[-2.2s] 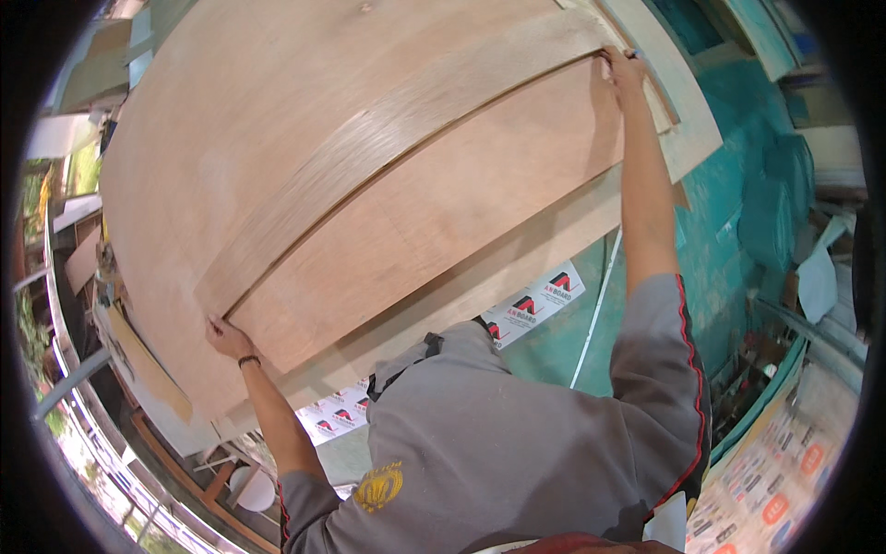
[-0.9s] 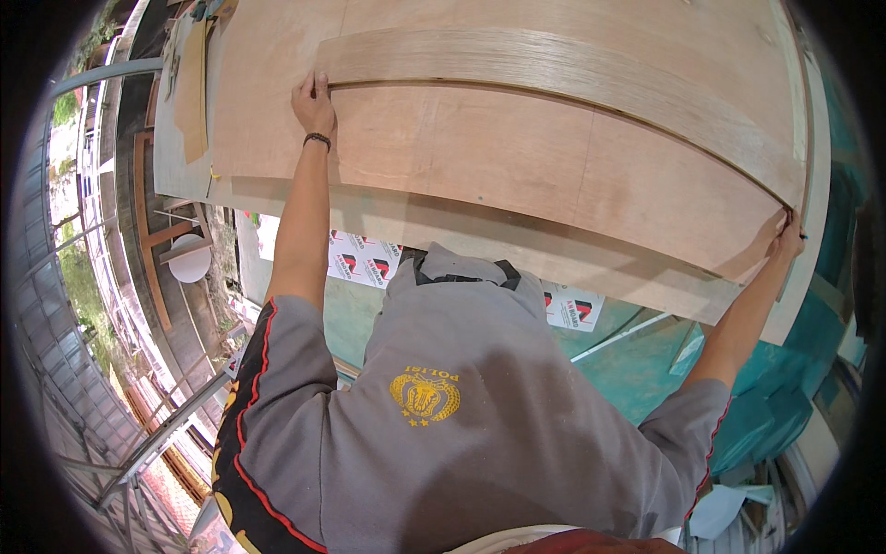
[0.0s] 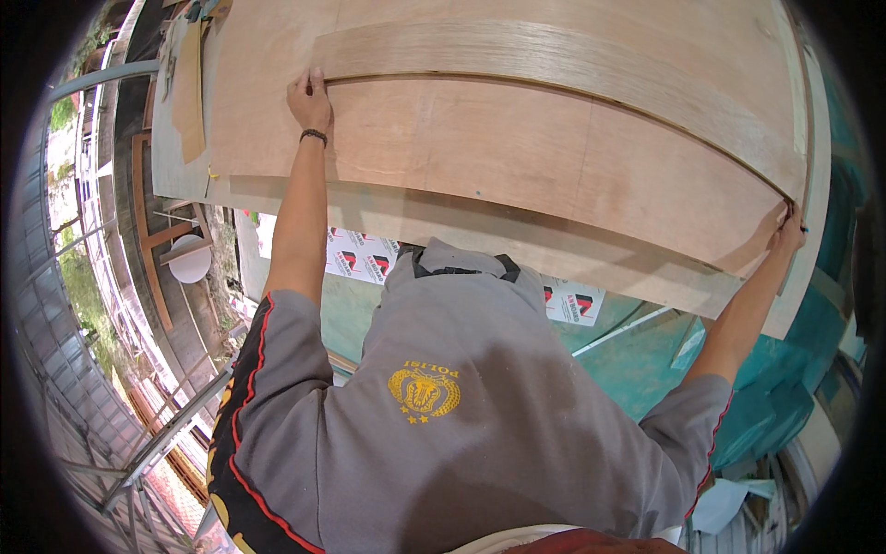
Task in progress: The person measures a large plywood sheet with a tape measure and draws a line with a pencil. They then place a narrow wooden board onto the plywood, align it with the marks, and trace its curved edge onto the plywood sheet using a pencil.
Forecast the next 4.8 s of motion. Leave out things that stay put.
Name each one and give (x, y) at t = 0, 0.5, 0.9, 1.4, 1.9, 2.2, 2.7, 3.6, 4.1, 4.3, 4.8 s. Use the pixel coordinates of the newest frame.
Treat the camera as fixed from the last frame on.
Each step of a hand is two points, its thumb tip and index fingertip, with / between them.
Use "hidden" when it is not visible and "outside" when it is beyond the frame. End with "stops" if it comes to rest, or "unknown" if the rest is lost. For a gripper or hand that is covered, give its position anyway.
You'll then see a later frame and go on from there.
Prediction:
narrow wooden board: (554, 54) (562, 62) (610, 74) (618, 72) (616, 71) (615, 70) (580, 60) (564, 66) (568, 63) (575, 67) (581, 74)
black and blue pencil: (803, 230) (804, 237) (793, 218) (797, 224) (797, 224) (797, 225) (801, 236) (806, 255) (545, 113) (521, 98) (604, 118)
left hand: (318, 69)/(310, 68) (326, 67)/(320, 64) (311, 76)/(304, 75) (309, 72)/(304, 71) (308, 73)/(301, 72) (307, 72)/(300, 71) (294, 88)/(290, 85) (325, 67)/(318, 61) (358, 58)/(321, 55) (382, 55)/(335, 56) (366, 66)/(333, 57)
right hand: (793, 200)/(798, 219) (796, 209)/(795, 218) (785, 196)/(788, 212) (793, 198)/(794, 221) (794, 198)/(793, 219) (792, 198)/(793, 221) (782, 191)/(784, 195) (809, 255)/(801, 245) (529, 110)/(528, 103) (511, 96)/(511, 85) (594, 111)/(594, 104)

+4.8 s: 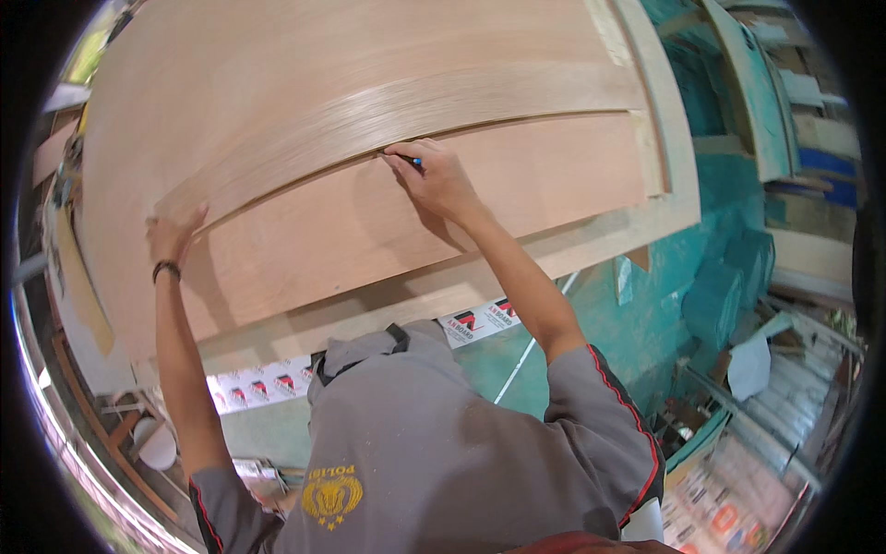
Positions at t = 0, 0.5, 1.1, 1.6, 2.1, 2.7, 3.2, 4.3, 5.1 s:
narrow wooden board: (388, 116) (378, 120) (382, 117) (380, 111) (351, 63) (337, 59) (337, 59) (383, 46) (405, 52)
black and blue pencil: (406, 159) (622, 121) (613, 108) (604, 96) (569, 50) (535, 127) (514, 328) hidden hidden
left hand: (202, 212)/(174, 214) (199, 209)/(168, 232) (203, 212)/(153, 224) (248, 208)/(208, 199) (215, 153)/(180, 155) (264, 264)/(227, 254) (300, 310)/(261, 287) (383, 104)/(335, 63) (411, 95)/(364, 36)
right hand: (393, 160)/(392, 151) (609, 115)/(606, 112) (638, 117)/(643, 113) (575, 101)/(601, 83) (529, 60)/(568, 42) (498, 141)/(528, 116) (499, 328)/(523, 314) (563, 329)/(555, 330) (601, 298)/(596, 295)

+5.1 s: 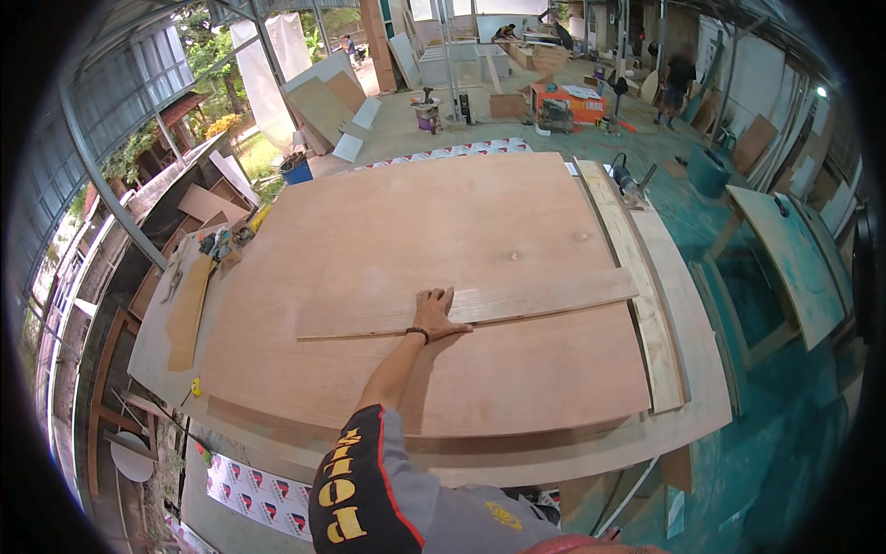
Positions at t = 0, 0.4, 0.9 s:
narrow wooden board: (473, 305) (525, 338) (637, 417)
black and blue pencil: hidden (695, 498) (733, 475)
left hand: (470, 333)/(450, 288) (505, 365)/(494, 319) (624, 450)/(656, 405)
right hand: (623, 517)/(621, 518) (698, 487)/(700, 485) (716, 481)/(730, 475)

